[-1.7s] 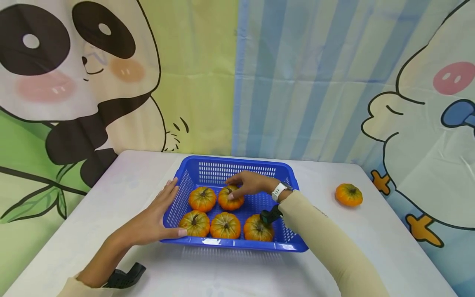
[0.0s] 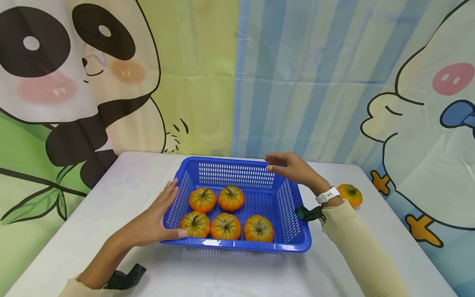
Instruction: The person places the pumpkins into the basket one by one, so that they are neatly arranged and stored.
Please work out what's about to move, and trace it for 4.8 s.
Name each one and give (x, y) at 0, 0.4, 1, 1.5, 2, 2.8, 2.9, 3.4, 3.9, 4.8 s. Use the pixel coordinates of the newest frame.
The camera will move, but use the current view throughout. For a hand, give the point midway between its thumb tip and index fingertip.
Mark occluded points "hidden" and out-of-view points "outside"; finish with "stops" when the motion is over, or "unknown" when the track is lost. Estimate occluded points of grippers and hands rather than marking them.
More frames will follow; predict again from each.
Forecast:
right hand: (264, 163) (281, 164) (302, 166) (323, 171) (344, 177) (360, 178) (360, 180) (354, 183) (355, 187) (352, 187)

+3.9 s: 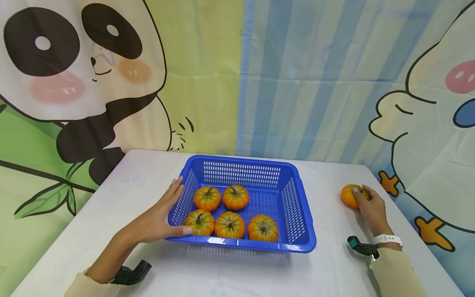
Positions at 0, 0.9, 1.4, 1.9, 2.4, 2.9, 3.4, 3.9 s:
small orange pumpkin: (354, 196) (350, 196) (344, 193) (330, 185) (319, 176) (310, 172) (298, 173) (286, 176)
right hand: (362, 188) (359, 188) (350, 184) (334, 175) (323, 166) (311, 162) (298, 164) (285, 167)

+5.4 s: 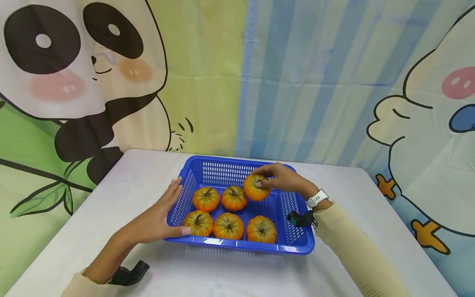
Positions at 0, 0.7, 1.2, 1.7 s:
small orange pumpkin: (257, 187) (260, 200) stops
right hand: (252, 180) (253, 194) (254, 197) (256, 194)

